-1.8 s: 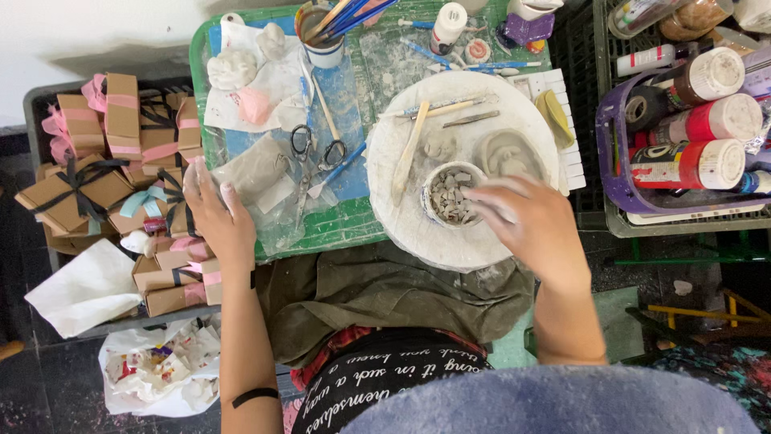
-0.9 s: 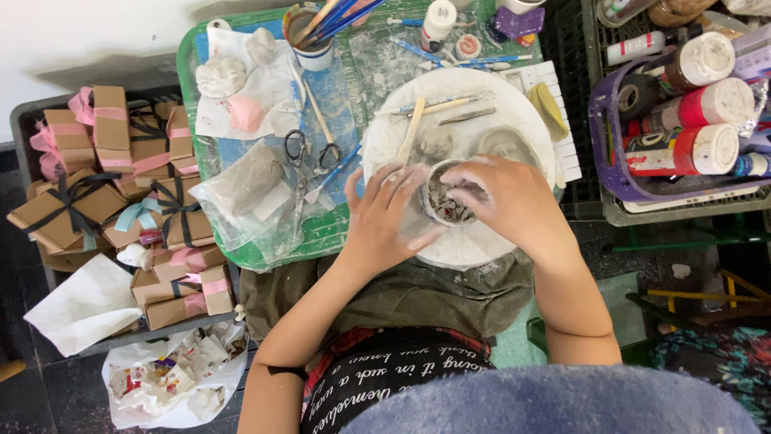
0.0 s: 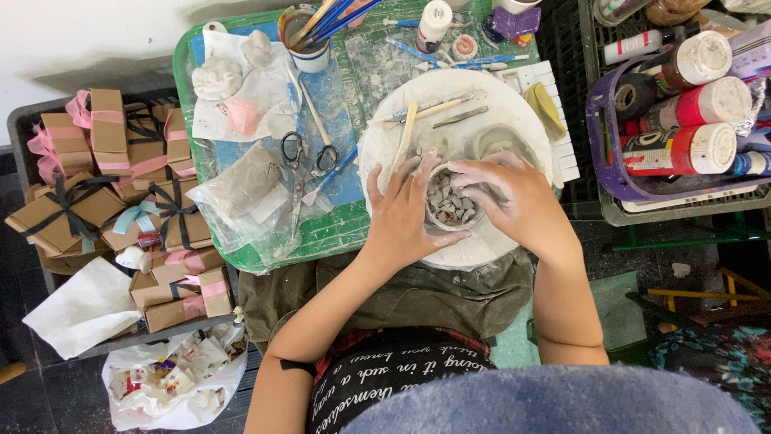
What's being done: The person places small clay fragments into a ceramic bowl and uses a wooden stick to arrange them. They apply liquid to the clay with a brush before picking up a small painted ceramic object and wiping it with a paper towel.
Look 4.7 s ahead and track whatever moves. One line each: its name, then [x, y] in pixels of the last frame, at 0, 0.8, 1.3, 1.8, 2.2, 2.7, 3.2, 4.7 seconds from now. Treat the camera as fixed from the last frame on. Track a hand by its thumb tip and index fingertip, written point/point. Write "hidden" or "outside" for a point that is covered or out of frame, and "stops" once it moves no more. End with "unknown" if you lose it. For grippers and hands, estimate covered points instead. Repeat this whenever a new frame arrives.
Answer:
small ceramic cup of clay fragments: [453, 199] [356, 230] [334, 254] [341, 251] [341, 257] [328, 244] [336, 221] [328, 217]
flat wooden modeling stick: [404, 142] [404, 142] [404, 142] [404, 142] [404, 142] [404, 142] [404, 142] [416, 158]
left hand: [468, 236]/[430, 154] [392, 254]/[327, 199] [370, 279]/[312, 230] [369, 272]/[325, 248] [371, 277]/[324, 247] [359, 259]/[303, 226] [363, 237]/[311, 206] [412, 187]/[407, 161]
right hand: [470, 194]/[455, 162] [429, 251]/[405, 244] [408, 249]/[403, 241] [399, 248]/[407, 214] [395, 245]/[403, 208] [431, 246]/[439, 227] [432, 226]/[437, 218] [457, 197]/[459, 162]

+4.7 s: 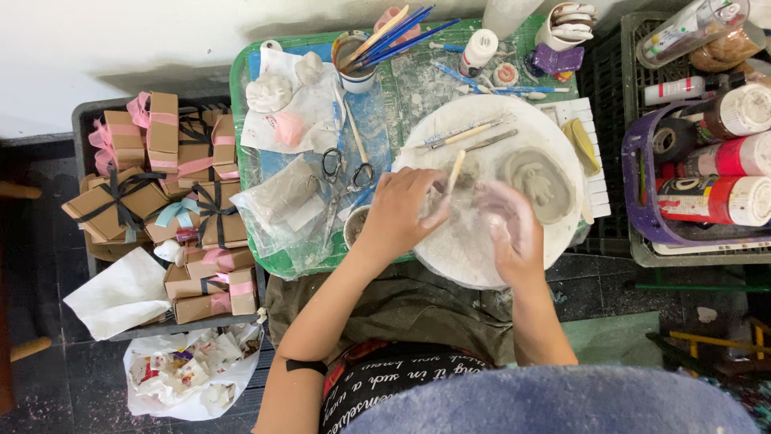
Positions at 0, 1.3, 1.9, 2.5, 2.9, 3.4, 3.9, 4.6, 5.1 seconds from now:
flat wooden modeling stick: [453, 177] [511, 217] [467, 221] [393, 225] [390, 224] [393, 233] [398, 225] [403, 218] [406, 214]
left hand: [445, 205]/[443, 179] [343, 188]/[351, 179] [412, 243]/[409, 231] [373, 233]/[374, 220] [370, 228]/[368, 218] [379, 236]/[376, 227] [376, 235]/[380, 222] [381, 235]/[377, 231] [370, 230]/[377, 220]
right hand: [489, 219]/[494, 185] [525, 206]/[522, 191] [475, 216]/[486, 208] [390, 225]/[389, 219] [388, 221]/[389, 218] [387, 233]/[389, 230] [397, 221]/[397, 223] [405, 210]/[401, 214] [418, 199]/[414, 204]

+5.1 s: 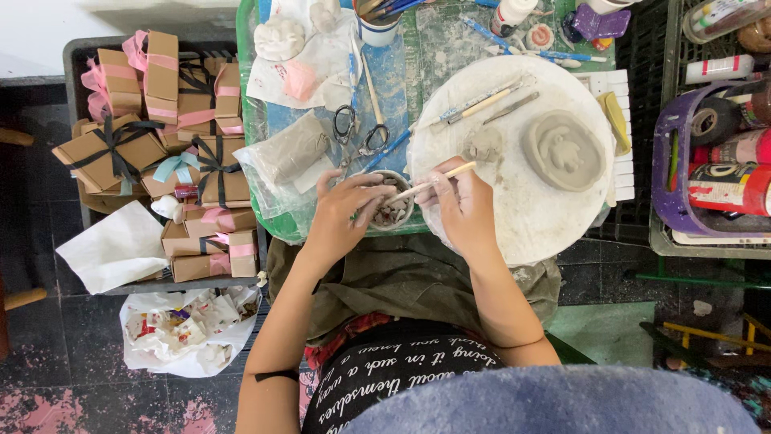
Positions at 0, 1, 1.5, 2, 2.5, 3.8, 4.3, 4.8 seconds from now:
flat wooden modeling stick: [422, 187] [403, 189] [389, 190] [396, 183] [397, 180] [402, 177] [408, 176] [399, 184]
left hand: [380, 202]/[389, 192] [390, 209]/[386, 193] [385, 205]/[376, 195] [374, 206]/[383, 191] [386, 202]/[385, 187] [382, 192]/[378, 189] [382, 196]/[377, 182] [378, 199]/[377, 192]
right hand: [436, 172]/[430, 177] [404, 194]/[396, 184] [393, 199]/[396, 190] [405, 190]/[396, 180] [404, 192]/[404, 176] [406, 186]/[409, 177] [408, 184]/[409, 170] [404, 193]/[403, 182]

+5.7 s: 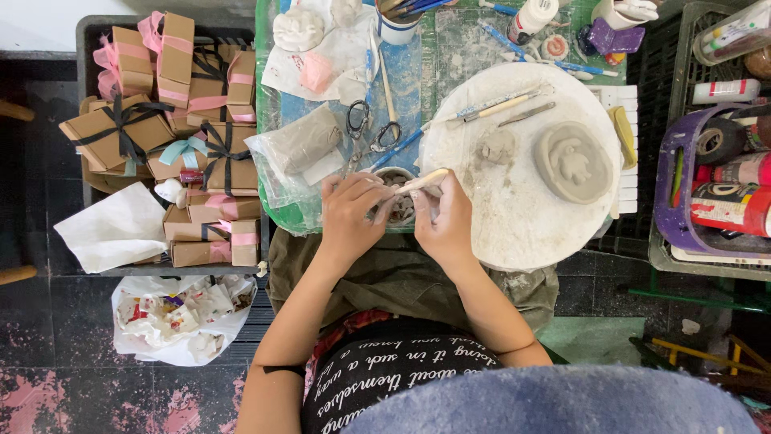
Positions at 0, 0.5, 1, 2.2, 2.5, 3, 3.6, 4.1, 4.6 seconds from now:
flat wooden modeling stick: [416, 183] [417, 172] [411, 174] [338, 176] [345, 177] [346, 182] [351, 186] [350, 188] [360, 183]
wooden-handled metal carving tool: [499, 107] [499, 107] [499, 107] [499, 107] [486, 113] [496, 100] [462, 151] [373, 192] [380, 193]
left hand: [391, 200]/[391, 192] [390, 201]/[392, 193] [397, 205]/[392, 188] [356, 176]/[357, 170] [342, 173]/[355, 173] [325, 173]/[346, 173] [320, 170]/[346, 175] [326, 171]/[351, 180] [335, 161]/[355, 174]
right hand: [419, 191]/[423, 183] [418, 184]/[416, 173] [411, 188]/[414, 180] [488, 124]/[485, 113] [490, 114]/[488, 108] [499, 113]/[502, 98] [459, 160]/[455, 144] [410, 210]/[374, 191] [409, 212]/[378, 195]

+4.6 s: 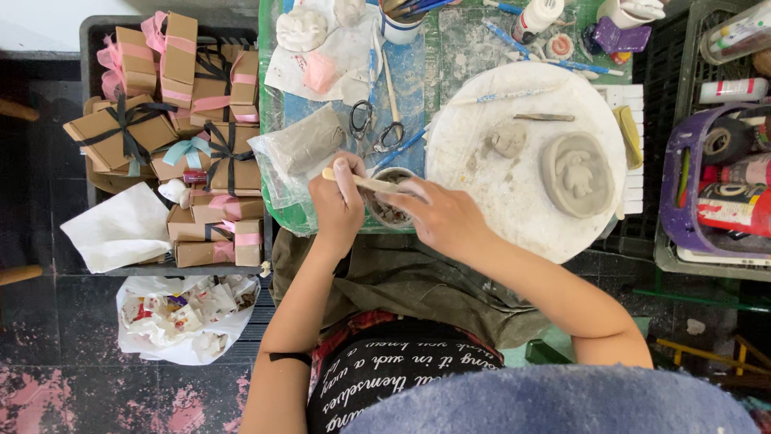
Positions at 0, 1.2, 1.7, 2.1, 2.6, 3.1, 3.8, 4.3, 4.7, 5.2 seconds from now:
flat wooden modeling stick: [365, 183] [363, 192] [356, 186] [356, 179] [349, 175] [345, 169] [322, 169] [340, 173] [335, 176] [347, 178]
wooden-handled metal carving tool: [385, 194] [398, 189] [411, 189] [411, 188] [421, 192] [412, 189] [412, 196] [410, 187] stops
left hand: [341, 161]/[361, 174] [341, 172]/[362, 179] [325, 161]/[348, 157] [319, 150]/[346, 156] [302, 145]/[329, 155] [307, 135]/[333, 147] [275, 134]/[302, 144] [299, 141]/[325, 151] [288, 146]/[316, 154] [314, 149]/[339, 158]
right hand: [414, 212]/[383, 196] [428, 205]/[396, 189] [434, 210]/[404, 193] [434, 208]/[404, 191] [440, 212]/[413, 196] [432, 210]/[405, 193] [431, 214]/[403, 200] [426, 207]/[405, 193] [431, 210]/[405, 196] [425, 204]/[407, 191]

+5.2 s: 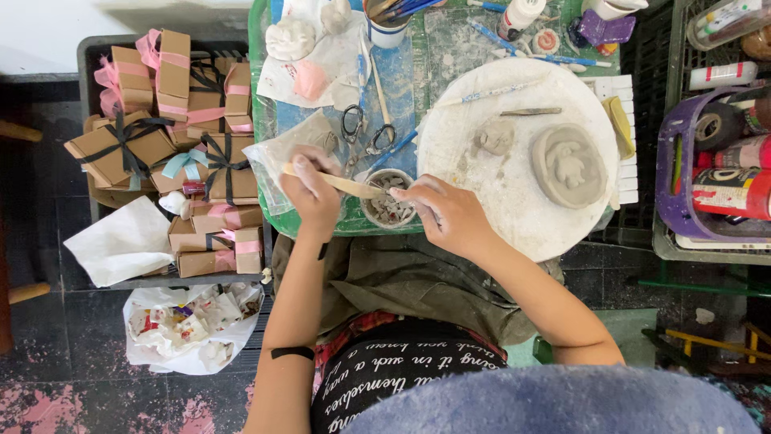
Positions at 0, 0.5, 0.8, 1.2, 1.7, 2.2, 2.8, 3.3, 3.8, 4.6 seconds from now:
flat wooden modeling stick: [336, 182] [318, 186] [356, 190] [334, 189] [336, 177] [346, 179] [330, 179] [350, 177] [361, 177] [343, 176]
wooden-handled metal carving tool: [388, 190] [389, 194] [385, 193] [387, 197] [382, 191] [385, 188] [387, 197] [407, 188] [378, 185] [385, 192]
left hand: [301, 155]/[327, 163] [275, 166]/[305, 166] [332, 170]/[353, 174] [292, 168]/[325, 167] [299, 149]/[329, 155] [320, 152]/[345, 152] [299, 150]/[327, 160] [330, 151]/[353, 169] [336, 154]/[361, 173] [308, 147]/[341, 169]
right hand: [415, 204]/[396, 192] [416, 206]/[396, 195] [413, 204]/[393, 193] [411, 205]/[394, 196] [408, 204]/[388, 194] [408, 199]/[393, 190] [407, 207]/[389, 198] [427, 204]/[413, 191] [405, 201]/[379, 185] [407, 207]/[389, 195]

